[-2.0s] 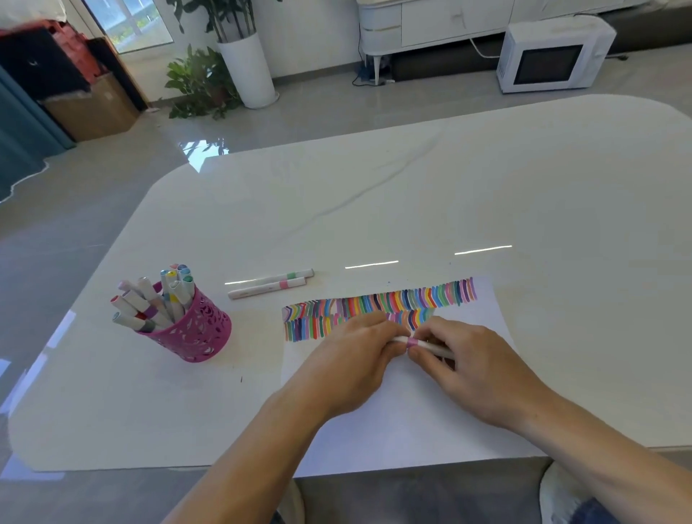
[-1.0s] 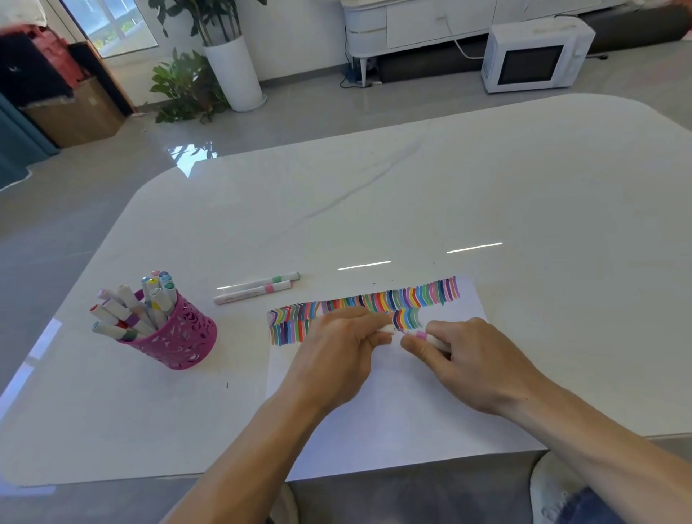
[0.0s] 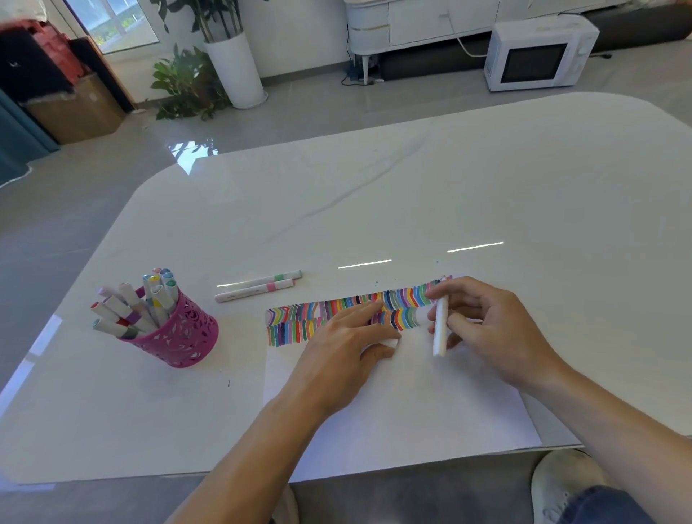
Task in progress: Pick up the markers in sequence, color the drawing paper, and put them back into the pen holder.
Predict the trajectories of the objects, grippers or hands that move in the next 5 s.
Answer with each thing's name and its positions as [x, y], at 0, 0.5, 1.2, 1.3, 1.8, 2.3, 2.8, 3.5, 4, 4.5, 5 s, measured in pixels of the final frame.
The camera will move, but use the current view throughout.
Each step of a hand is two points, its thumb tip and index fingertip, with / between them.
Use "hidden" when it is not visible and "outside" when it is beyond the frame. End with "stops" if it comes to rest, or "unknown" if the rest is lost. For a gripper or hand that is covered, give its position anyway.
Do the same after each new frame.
white marker with purple band: [440, 324] [470, 319] [467, 326] [468, 325] [474, 318] [455, 285] [446, 292] [432, 301] [429, 302] [383, 289] [257, 280]
left hand: [389, 343]/[402, 331] [389, 351]/[404, 339] [392, 348]/[406, 329] [392, 348]/[406, 328] [392, 348]/[406, 330] [386, 314]/[393, 309] [380, 320]/[394, 317] [387, 315]/[388, 336] [383, 312]/[385, 331] [344, 286]/[352, 282] [235, 247]/[240, 230]
right hand: [443, 314]/[429, 301] [442, 312]/[452, 312] [433, 321]/[455, 326] [430, 321]/[456, 326] [440, 316]/[461, 321] [439, 280]/[425, 288] [435, 289]/[429, 299] [422, 300]/[416, 308] [420, 301]/[411, 305] [412, 304]/[408, 307] [379, 351]/[377, 355]

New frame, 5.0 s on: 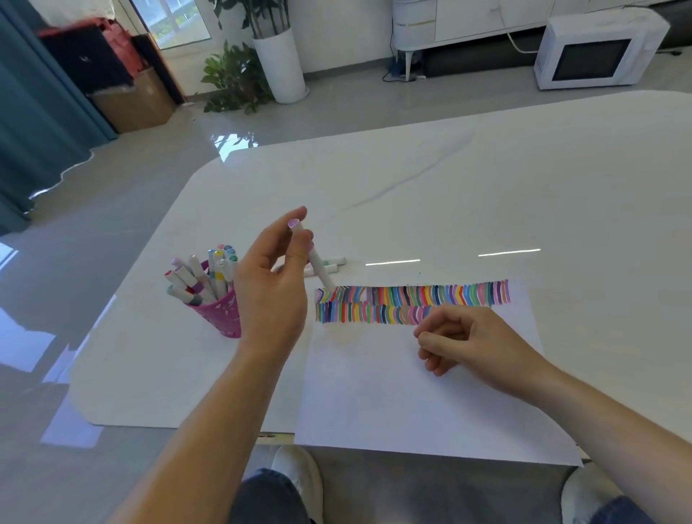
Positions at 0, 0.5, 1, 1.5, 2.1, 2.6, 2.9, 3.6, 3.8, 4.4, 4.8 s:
white marker with purple band: [315, 259] [198, 258] hidden hidden [202, 298] stops
white marker with pink band: [309, 272] [309, 272] [309, 272] [309, 272] [309, 272] [309, 288] [309, 295] [342, 253] [361, 267] [416, 292] [469, 317]
left hand: [300, 226]/[304, 211] [178, 227]/[182, 203] [222, 268]/[219, 259] [240, 270]/[221, 246] [304, 276]/[313, 258] [304, 287]/[309, 262] [305, 287]/[309, 277] [340, 260]/[345, 246] [360, 271]/[366, 225] [415, 290]/[408, 269] [448, 308]/[453, 306]
right hand: [423, 337]/[420, 340] [412, 338]/[410, 341] [409, 342]/[407, 344] [407, 347]/[406, 352] [417, 350]/[416, 353] [421, 355]/[418, 359] [421, 355]/[418, 358] [412, 351]/[411, 354] [411, 343]/[410, 348] [431, 311]/[427, 302] [464, 319]/[458, 317]

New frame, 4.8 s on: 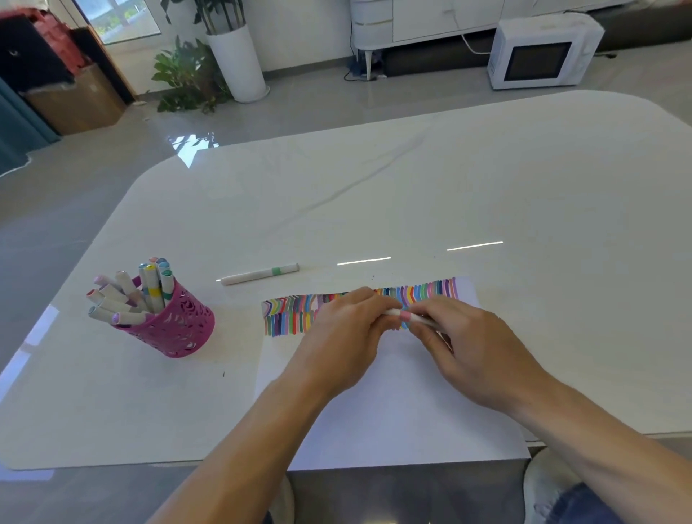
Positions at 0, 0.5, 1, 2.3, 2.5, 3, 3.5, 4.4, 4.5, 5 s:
white marker with pink band: [419, 320] [433, 329] [432, 330] [440, 314] [469, 309] [467, 316] [467, 321] [453, 277] [451, 280] [442, 289]
left hand: [396, 312]/[403, 310] [399, 319]/[410, 317] [397, 325]/[410, 318] [403, 340]/[417, 325] [403, 339]/[417, 326] [404, 340]/[418, 325] [404, 338]/[418, 324] [374, 303]/[387, 294] [380, 306]/[392, 302] [382, 322]/[393, 321]
right hand: [412, 323]/[408, 320] [410, 328]/[450, 348] [411, 329]/[450, 343] [432, 315]/[432, 297] [443, 292]/[437, 309] [443, 306]/[458, 312] [435, 314]/[464, 320] [439, 272]/[433, 283] [440, 271]/[436, 285] [434, 278]/[432, 293]

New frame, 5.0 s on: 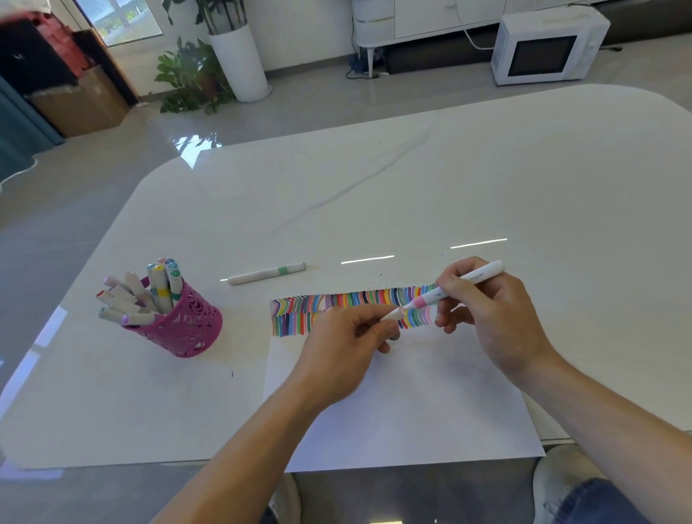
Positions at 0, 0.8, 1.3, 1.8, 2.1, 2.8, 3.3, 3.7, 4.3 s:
white marker with pink band: [452, 287] [439, 296] [434, 299] [425, 291] [333, 290] [111, 269] hidden hidden hidden
left hand: [391, 321]/[402, 320] [393, 323]/[402, 324] [388, 318]/[388, 340] [379, 304]/[393, 299] [321, 268]/[327, 263] [94, 245]/[96, 229] [159, 278]/[153, 270] [176, 276]/[167, 249] [265, 290]/[259, 259]
right hand: [444, 276]/[442, 292] [430, 286]/[431, 301] [425, 291]/[422, 303] [412, 298]/[402, 300] [403, 311]/[400, 307] [374, 350]/[369, 342] [378, 346]/[370, 341] [379, 344]/[370, 340] [391, 343]/[384, 340]

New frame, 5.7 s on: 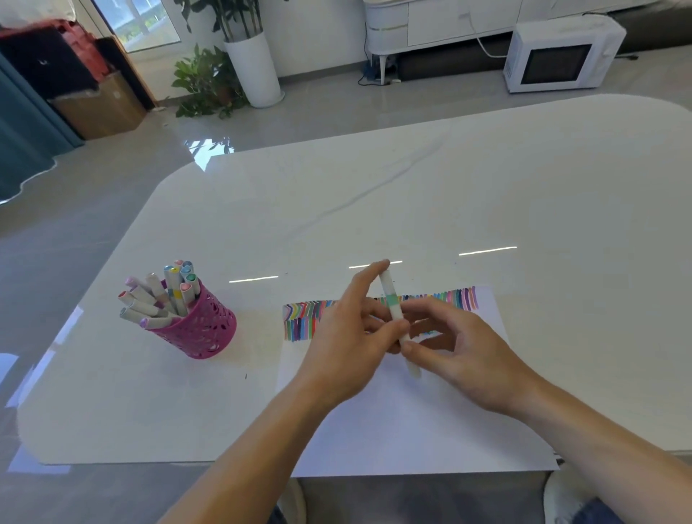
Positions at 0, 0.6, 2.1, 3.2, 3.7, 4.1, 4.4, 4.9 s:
white marker with green band: [399, 319] [437, 336] [468, 309] [497, 318] [492, 325] [490, 328] [494, 329] [502, 310]
left hand: [403, 319]/[391, 259] [402, 331]/[415, 326] [401, 327]/[409, 318] [408, 342]/[416, 331] [407, 342]/[417, 333] [408, 343]/[418, 331] [408, 343]/[418, 329] [407, 335]/[418, 322]
right hand: [402, 340]/[392, 310] [416, 341]/[418, 341] [460, 305]/[480, 333] [469, 303]/[456, 315] [467, 317]/[481, 324] [461, 319]/[481, 328] [463, 325]/[484, 331] [474, 307]/[483, 310]

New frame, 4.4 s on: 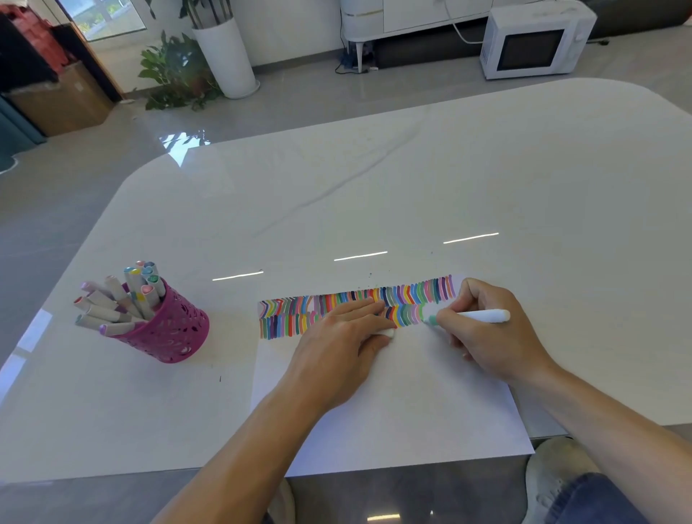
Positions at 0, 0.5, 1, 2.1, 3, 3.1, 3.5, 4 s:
white marker with green band: [468, 318] [475, 298] [449, 274] [428, 288] [256, 271] [206, 266] [103, 285] [125, 283]
left hand: [385, 335]/[395, 321] [384, 328]/[394, 314] [381, 304]/[390, 312] [370, 298]/[385, 308] [239, 248]/[241, 235] [185, 240]/[187, 222] [81, 255]/[82, 229] [128, 279]/[125, 270]
right hand: [439, 315]/[460, 320] [450, 296]/[458, 299] [438, 269]/[435, 279] [420, 292]/[413, 288] [385, 333]/[382, 324] [382, 338]/[378, 330] [377, 345]/[367, 342] [376, 344]/[366, 336]

